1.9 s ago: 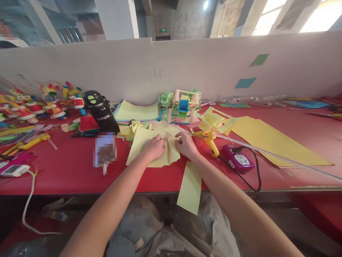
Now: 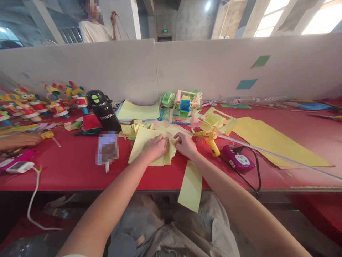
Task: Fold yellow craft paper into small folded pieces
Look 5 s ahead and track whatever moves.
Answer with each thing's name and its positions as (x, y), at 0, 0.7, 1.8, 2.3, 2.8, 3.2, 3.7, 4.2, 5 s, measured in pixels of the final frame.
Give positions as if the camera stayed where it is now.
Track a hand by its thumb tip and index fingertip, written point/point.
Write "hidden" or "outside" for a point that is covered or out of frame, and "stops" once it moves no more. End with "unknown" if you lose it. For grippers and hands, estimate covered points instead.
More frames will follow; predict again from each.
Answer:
pale yellow paper sheet: (167, 151) (168, 151) (167, 151) (164, 148) (165, 145) (168, 154) (171, 156) stops
left hand: (164, 144)/(168, 140) (163, 145)/(168, 138) (164, 144)/(168, 138) (165, 143)/(166, 142) (161, 135)/(160, 126) (164, 132)/(164, 135) (162, 142)/(163, 143) (160, 144)/(159, 145) (164, 140)/(165, 143)
right hand: (179, 145)/(175, 140) (178, 138)/(177, 135) (180, 141)/(175, 137) (172, 137)/(170, 131) (171, 136)/(171, 135) (169, 142)/(172, 147) (168, 144)/(169, 148) (169, 145)/(167, 147) (171, 144)/(169, 147)

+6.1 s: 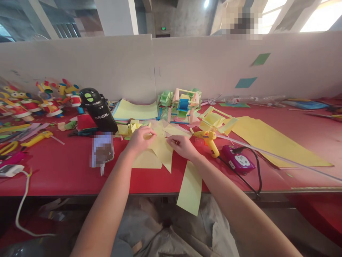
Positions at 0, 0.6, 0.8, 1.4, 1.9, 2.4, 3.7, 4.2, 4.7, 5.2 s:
pale yellow paper sheet: (162, 148) (164, 147) (165, 146) (164, 132) (162, 148) (164, 141) (165, 146) stops
left hand: (155, 136)/(157, 136) (149, 138)/(149, 139) (145, 138)/(145, 138) (158, 136)/(157, 119) (159, 149)/(172, 132) (151, 144)/(158, 129) (162, 142)/(166, 136) stops
right hand: (168, 140)/(166, 145) (172, 140)/(169, 143) (175, 140)/(172, 143) (174, 133)/(174, 127) (166, 136)/(167, 139) (173, 137)/(173, 135) (175, 136)/(175, 131) (177, 136)/(175, 132) (176, 140)/(174, 133) (176, 141)/(172, 134)

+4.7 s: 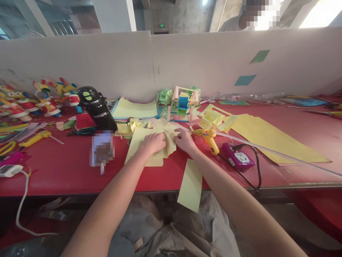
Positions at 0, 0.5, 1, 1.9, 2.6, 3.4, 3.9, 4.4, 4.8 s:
pale yellow paper sheet: (165, 144) (164, 145) (163, 145) (163, 146) (159, 144) (158, 142) (157, 142) (151, 140) (165, 134)
left hand: (161, 140)/(165, 134) (162, 141)/(165, 136) (161, 141)/(165, 135) (164, 139)/(165, 139) (164, 139)/(162, 142) (165, 140)/(161, 139) (168, 142)/(162, 139) (161, 138)/(161, 134) (168, 133)/(172, 127)
right hand: (176, 139)/(173, 132) (176, 139)/(172, 133) (174, 138)/(172, 133) (177, 141)/(172, 137) (176, 142)/(171, 137) (172, 143)/(171, 136) (177, 146)/(173, 139) (172, 140)/(171, 141) (169, 132)/(167, 133)

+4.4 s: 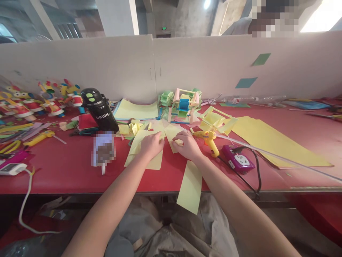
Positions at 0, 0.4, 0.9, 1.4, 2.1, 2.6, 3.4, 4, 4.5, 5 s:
pale yellow paper sheet: (152, 141) (165, 136) (172, 131) (170, 132) (174, 130) (166, 127) (169, 140) (175, 144) (173, 147) (169, 146)
small pale yellow paper strip: (173, 140) (177, 145) stops
left hand: (161, 139)/(162, 135) (169, 135)/(173, 129) (170, 141)/(167, 122) (161, 133)/(163, 129) (167, 137)/(168, 139) (158, 127)/(158, 127) (157, 128)/(157, 134) (171, 140)/(169, 133) (173, 139)/(171, 135) (169, 134)/(166, 131)
right hand: (172, 142)/(172, 142) (170, 133)/(167, 135) (185, 124)/(187, 130) (181, 124)/(181, 131) (181, 126)/(185, 137) (177, 130)/(178, 138) (179, 136)/(176, 132) (173, 134)/(174, 130) (173, 133)/(172, 135) unknown

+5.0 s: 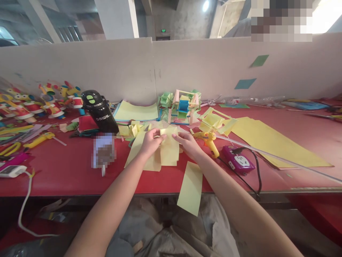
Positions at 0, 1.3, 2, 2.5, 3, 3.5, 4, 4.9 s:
pale yellow paper sheet: (169, 147) (164, 123) (164, 139) (166, 147) stops
left hand: (169, 135)/(166, 132) (167, 132)/(164, 123) (167, 133)/(163, 128) (170, 136)/(167, 130) (171, 137)/(168, 132) (171, 138)/(167, 132) (170, 136)/(168, 133) (162, 129)/(159, 136)

